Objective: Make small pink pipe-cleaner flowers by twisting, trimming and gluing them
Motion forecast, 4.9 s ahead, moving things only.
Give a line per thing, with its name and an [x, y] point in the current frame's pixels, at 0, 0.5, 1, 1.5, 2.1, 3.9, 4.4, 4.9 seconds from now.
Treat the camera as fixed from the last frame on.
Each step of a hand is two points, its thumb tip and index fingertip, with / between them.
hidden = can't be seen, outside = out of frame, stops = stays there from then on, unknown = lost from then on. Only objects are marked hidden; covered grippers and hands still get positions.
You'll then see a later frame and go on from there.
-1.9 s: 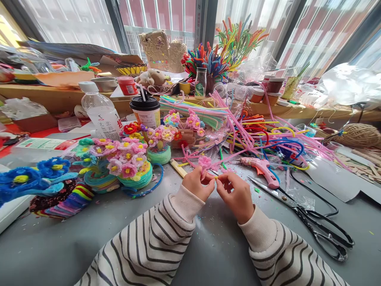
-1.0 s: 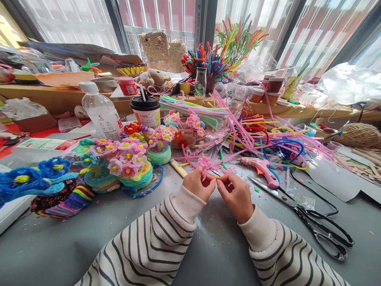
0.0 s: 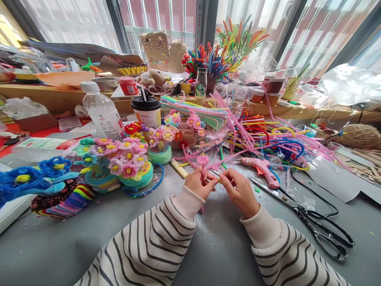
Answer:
pink pipe-cleaner flower: [203, 161] [207, 164] [214, 169] [213, 169] [204, 164] [200, 162] [216, 169] [214, 167]
pink hot glue gun: [261, 167] [261, 167] [261, 167] [261, 167] [261, 166] [260, 150] [271, 153] [268, 154]
left hand: [220, 180]/[204, 180] [218, 180]/[206, 181] [221, 184]/[215, 182] [219, 181]/[214, 178] [211, 175]/[201, 182] [208, 174]/[211, 167] [211, 175]/[213, 167] [210, 173]/[212, 164]
right hand: [221, 176]/[222, 183] [221, 177]/[223, 185] [222, 175]/[222, 184] [222, 175]/[222, 183] [262, 167]/[276, 168] [255, 162]/[266, 154] [262, 168]/[280, 154] [261, 169]/[278, 154]

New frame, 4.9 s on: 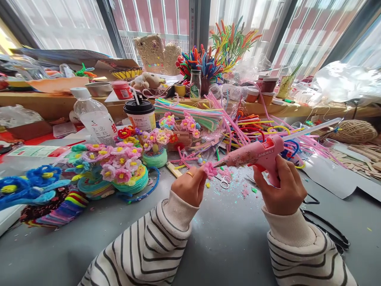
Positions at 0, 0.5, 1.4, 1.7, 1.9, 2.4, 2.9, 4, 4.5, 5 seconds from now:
pink pipe-cleaner flower: [209, 169] [208, 168] [207, 168] [207, 168] [207, 168] [207, 167] [207, 167] [208, 167] [210, 167] [212, 182]
left hand: [205, 176]/[207, 166] [205, 175]/[206, 166] [205, 174]/[206, 166] [205, 175]/[206, 167] [205, 174]/[206, 167] [205, 175]/[206, 167] [206, 174]/[207, 166] [206, 174]/[205, 167] [205, 175]/[206, 167] [207, 187]/[214, 179]
right hand: [256, 170]/[272, 154] [256, 169]/[269, 154] [260, 170]/[271, 155] [260, 170]/[272, 155] [260, 169]/[272, 154] [260, 170]/[271, 154] [260, 169]/[273, 154] [257, 170]/[266, 156] [258, 167]/[272, 151] [253, 164]/[259, 166]

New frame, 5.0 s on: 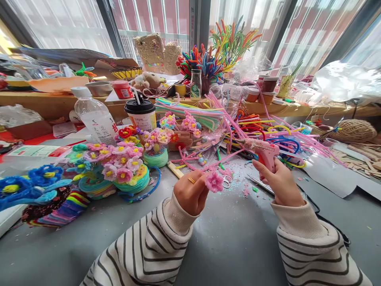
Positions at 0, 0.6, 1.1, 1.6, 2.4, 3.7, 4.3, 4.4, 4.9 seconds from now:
pink pipe-cleaner flower: [214, 181] [213, 187] [213, 185] [208, 178] [204, 173] [204, 165] [195, 161] stops
small yellow pipe-cleaner piece: [209, 184] [209, 184] [209, 184] [209, 184] [209, 184] [208, 189] [209, 178] [212, 176] hidden
pink hot glue gun: [264, 151] [259, 154] [255, 152] [262, 157] [261, 164] [263, 168] stops
left hand: [209, 186]/[216, 178] [208, 190]/[216, 181] [209, 188]/[216, 179] [204, 184]/[210, 179] [202, 180]/[208, 177] [202, 174]/[206, 168] [206, 173]/[201, 178] [211, 176]/[201, 179] [209, 175]/[199, 180]
right hand: [254, 163]/[260, 165] [262, 167]/[259, 158] [256, 170]/[254, 160] [261, 163]/[267, 159] [264, 169]/[259, 165] [209, 187]/[209, 189] [214, 179]/[211, 181] stops

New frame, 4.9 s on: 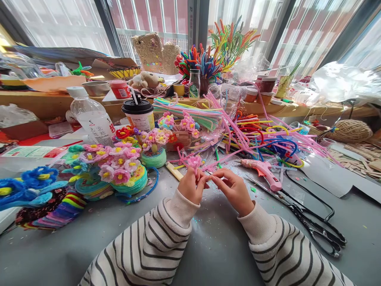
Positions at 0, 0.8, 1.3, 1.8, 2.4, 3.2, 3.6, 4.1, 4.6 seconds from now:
pink pipe-cleaner flower: [194, 162] [198, 164] [200, 165] [208, 165] [211, 165] [208, 167] [208, 170] [211, 174] [211, 176]
small yellow pipe-cleaner piece: hidden hidden hidden [209, 181] [208, 182] [209, 182] [209, 181] [221, 172] [217, 176]
left hand: [207, 176]/[198, 181] [208, 178]/[200, 182] [208, 177]/[203, 182] [203, 172]/[205, 175] [205, 173]/[206, 168] [203, 172]/[204, 170] [205, 173]/[205, 170] [205, 175]/[207, 174] [205, 176]/[207, 175]
right hand: [214, 179]/[210, 180] [214, 181]/[213, 182] [214, 181]/[213, 182] [213, 182]/[213, 183] [213, 182]/[212, 183] [213, 181]/[212, 182] [213, 182]/[213, 183] [224, 175]/[223, 174] [223, 179]/[221, 177]

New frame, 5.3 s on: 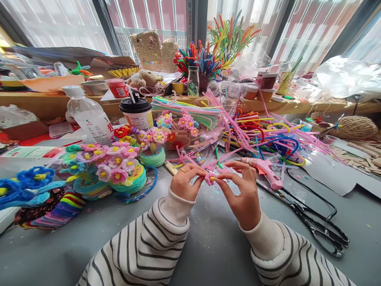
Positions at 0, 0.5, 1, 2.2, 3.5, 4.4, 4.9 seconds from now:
left hand: [206, 175]/[208, 176] [205, 175]/[208, 176] [206, 176]/[209, 177] [204, 176]/[207, 176] [206, 177]/[209, 177] [207, 172]/[194, 168] [208, 173]/[197, 171]

